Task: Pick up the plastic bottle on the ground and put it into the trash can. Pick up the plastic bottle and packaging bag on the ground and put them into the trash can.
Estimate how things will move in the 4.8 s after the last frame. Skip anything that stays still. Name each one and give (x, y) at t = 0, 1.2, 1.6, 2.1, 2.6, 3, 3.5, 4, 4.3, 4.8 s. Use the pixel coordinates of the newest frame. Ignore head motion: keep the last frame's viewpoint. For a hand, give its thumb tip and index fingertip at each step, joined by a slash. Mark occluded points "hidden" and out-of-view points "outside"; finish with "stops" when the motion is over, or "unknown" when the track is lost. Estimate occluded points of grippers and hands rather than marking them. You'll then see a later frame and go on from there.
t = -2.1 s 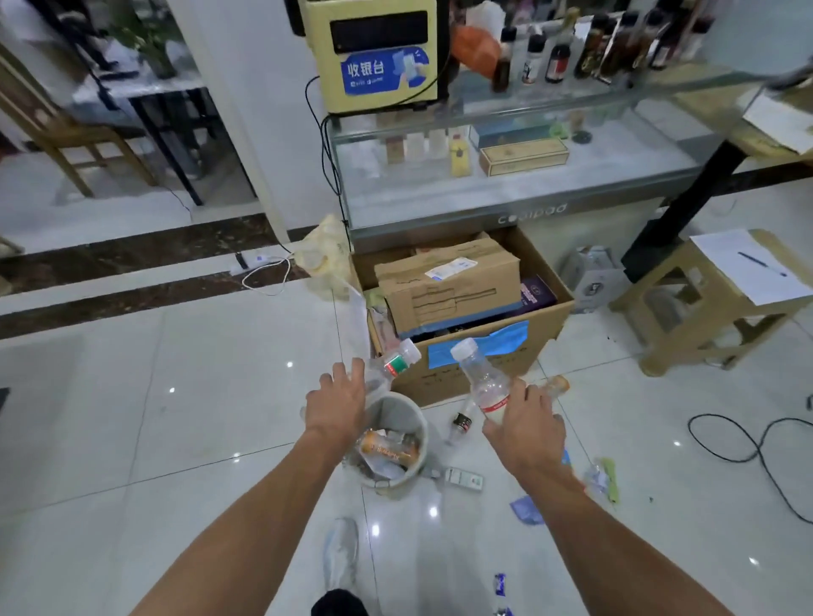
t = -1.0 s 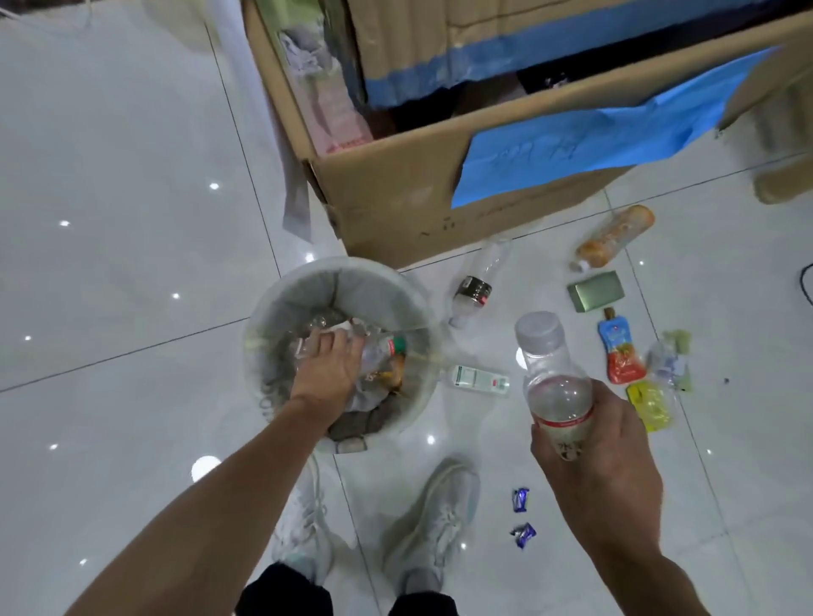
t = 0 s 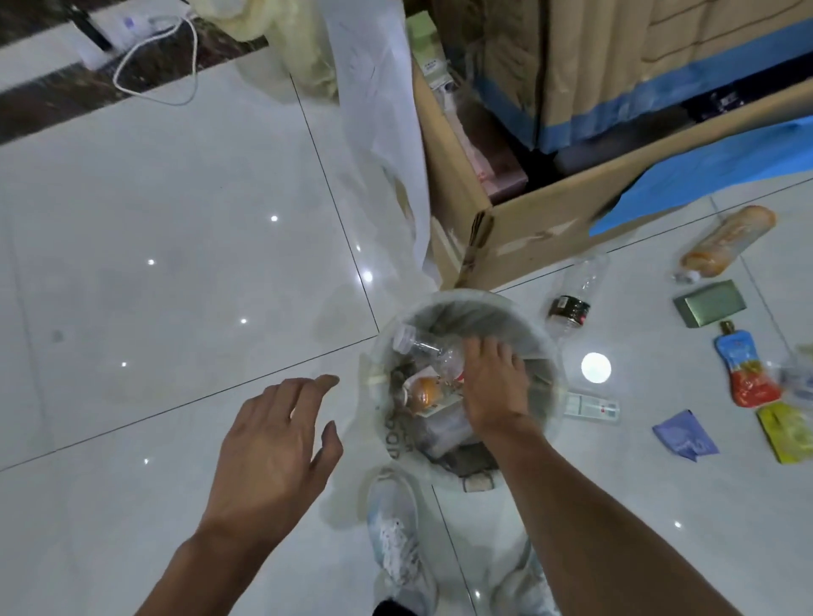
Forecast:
clear bottle with red, white and yellow label: (447, 357) (470, 363) stops
slim clear bottle with white label: (584, 406) (584, 406) (584, 406) (584, 406) (584, 406) (584, 406) (588, 421) (606, 419) (682, 421) (677, 600)
blue-purple packet: (686, 436) (686, 436) (686, 436) (686, 436) (686, 436) (686, 436) (681, 436) (683, 430) (776, 410) outside

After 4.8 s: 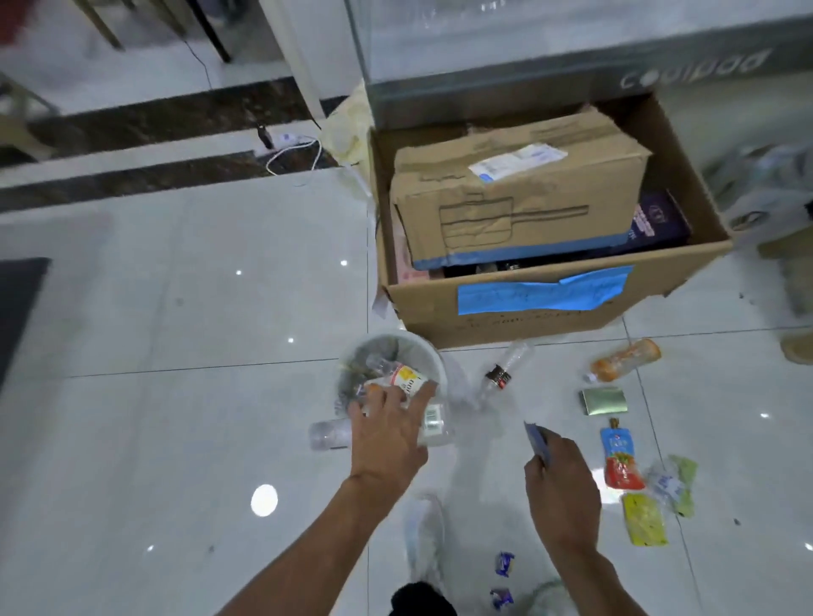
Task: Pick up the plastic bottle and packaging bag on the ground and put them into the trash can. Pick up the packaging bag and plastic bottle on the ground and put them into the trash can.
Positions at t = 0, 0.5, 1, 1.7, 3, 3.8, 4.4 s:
slim clear bottle with white label: (381, 428) (352, 408) (389, 381) (375, 382) stops
blue-purple packet: (539, 443) (502, 446) (452, 423) (387, 360) hidden hidden hidden
left hand: (422, 440)/(422, 377) (392, 418)/(383, 373) (409, 398)/(410, 360) (314, 396)/(313, 381) (601, 447)/(575, 409) outside/(735, 605) (711, 543)/(687, 511)
right hand: (537, 461)/(533, 429) (495, 460)/(493, 425) (441, 424)/(443, 402) (379, 373)/(380, 345) (787, 561)/(810, 519) outside outside

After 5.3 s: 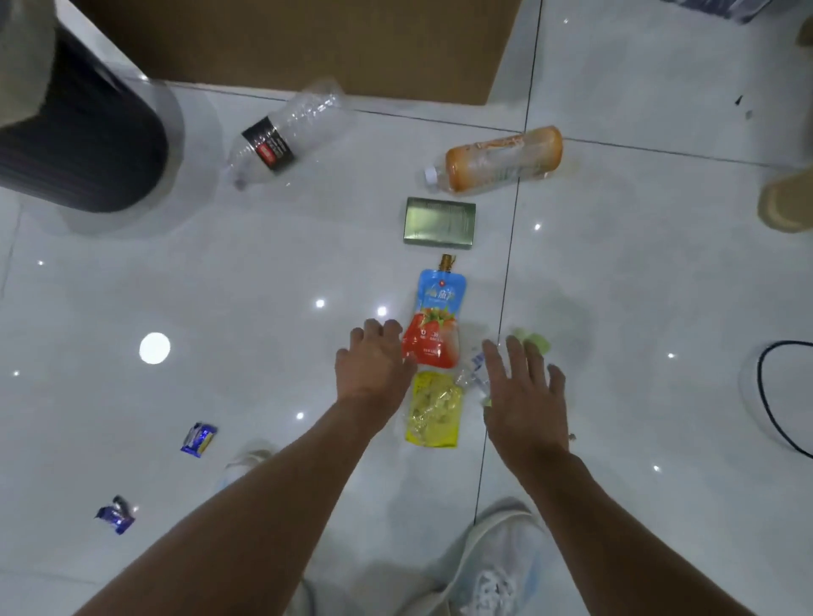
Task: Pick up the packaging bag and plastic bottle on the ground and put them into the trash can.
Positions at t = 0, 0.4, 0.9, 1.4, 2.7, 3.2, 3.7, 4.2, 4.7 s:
blue and red spouted pouch: (436, 318) (439, 315) (417, 292) (208, 199) outside outside hidden hidden hidden
clear bottle with blue and white label: (474, 376) (462, 376) (475, 387) (384, 347) outside outside outside outside outside
left hand: (412, 348)/(396, 325) (439, 333)/(411, 303) (410, 309)/(395, 299) (204, 239)/(191, 221) outside outside outside outside outside
right hand: (494, 401)/(492, 336) (485, 396)/(461, 352) (494, 407)/(476, 360) (371, 417)/(425, 335) outside outside outside outside outside

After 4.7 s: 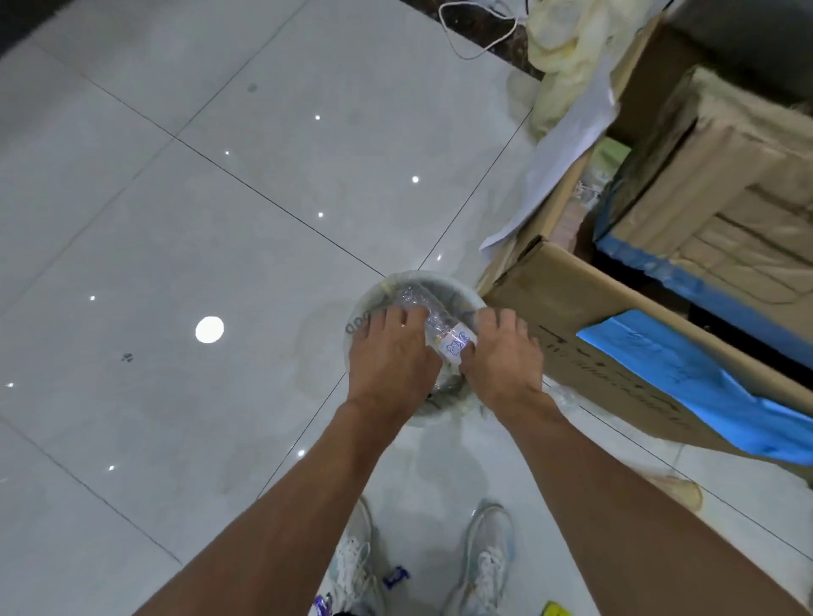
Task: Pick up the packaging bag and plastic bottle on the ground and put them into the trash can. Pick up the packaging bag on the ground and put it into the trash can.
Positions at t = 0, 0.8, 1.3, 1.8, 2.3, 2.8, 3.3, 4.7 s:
yellow packet: (555, 610) (555, 610) (555, 610) (555, 610) (555, 610) outside (535, 606) outside
left hand: (424, 346)/(420, 311) outside outside outside outside outside/(543, 611) outside/(527, 603) unknown
right hand: (470, 341)/(484, 312) outside outside outside outside outside outside unknown

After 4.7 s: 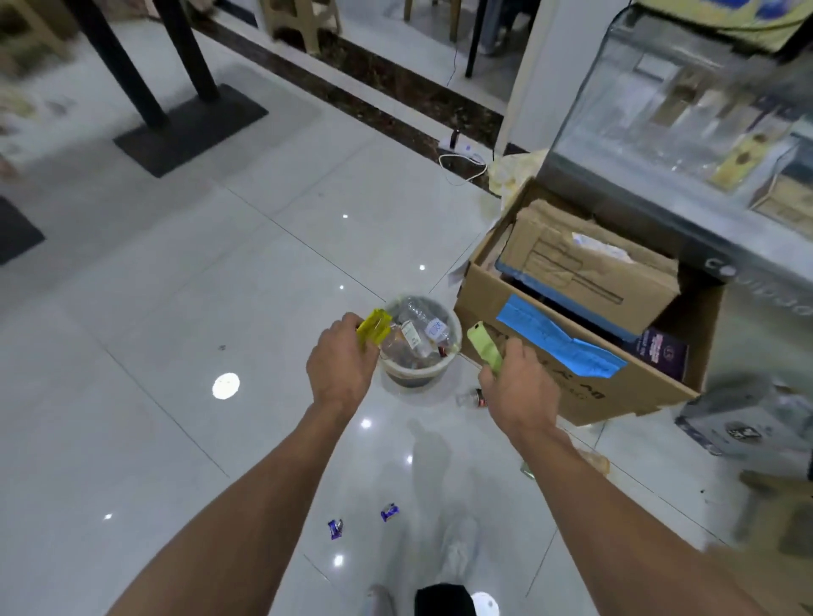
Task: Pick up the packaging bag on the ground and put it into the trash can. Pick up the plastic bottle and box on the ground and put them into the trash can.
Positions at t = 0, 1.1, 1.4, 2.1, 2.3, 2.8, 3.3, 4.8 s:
yellow packet: (375, 326) (408, 310) (405, 321) (400, 325) stops
light green wrapper: (486, 348) (458, 353) (441, 341) (392, 348) (399, 343) hidden hidden hidden
clear bottle with black label: (474, 399) (474, 399) (474, 399) (474, 399) (474, 399) (474, 399) (474, 399) (517, 413)
left hand: (369, 337)/(362, 334) (402, 323)/(405, 305) (410, 321)/(400, 311) (384, 323)/(384, 315) (388, 321)/(389, 312) (450, 296)/(451, 291) (548, 373)/(545, 367) (512, 421)/(526, 395)
right hand: (486, 363)/(504, 354) (457, 357)/(465, 357) (440, 346)/(450, 345) (405, 359)/(405, 350) (404, 346)/(412, 341) (535, 375)/(536, 378) (661, 476)/(670, 477) (533, 489)/(546, 470)

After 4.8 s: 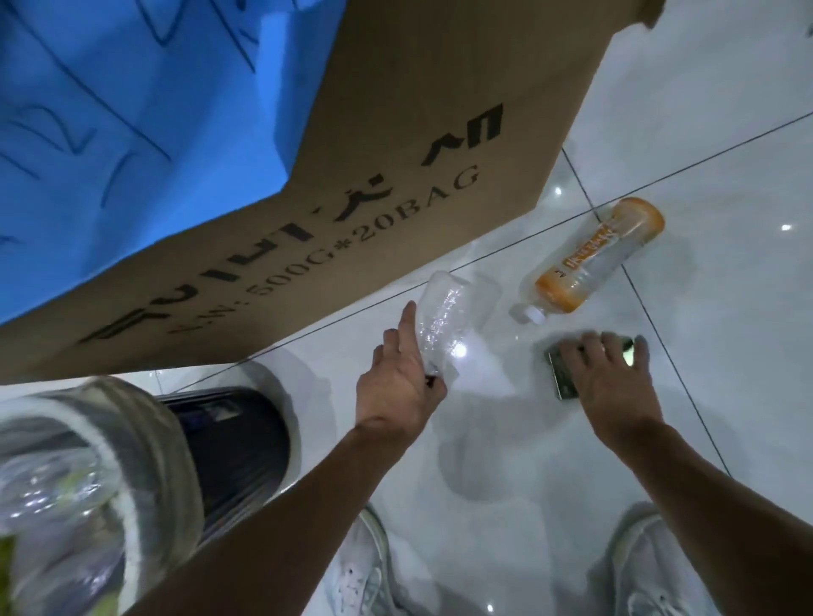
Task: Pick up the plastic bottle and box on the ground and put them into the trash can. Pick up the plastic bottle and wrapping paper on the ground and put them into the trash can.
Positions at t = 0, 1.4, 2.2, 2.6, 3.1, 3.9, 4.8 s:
clear bottle with black label: (436, 337) outside outside outside outside outside outside
metallic green box: (589, 366) outside (14, 565) (9, 530) (15, 527) outside outside
left hand: (441, 371)/(405, 301) outside outside outside outside unknown

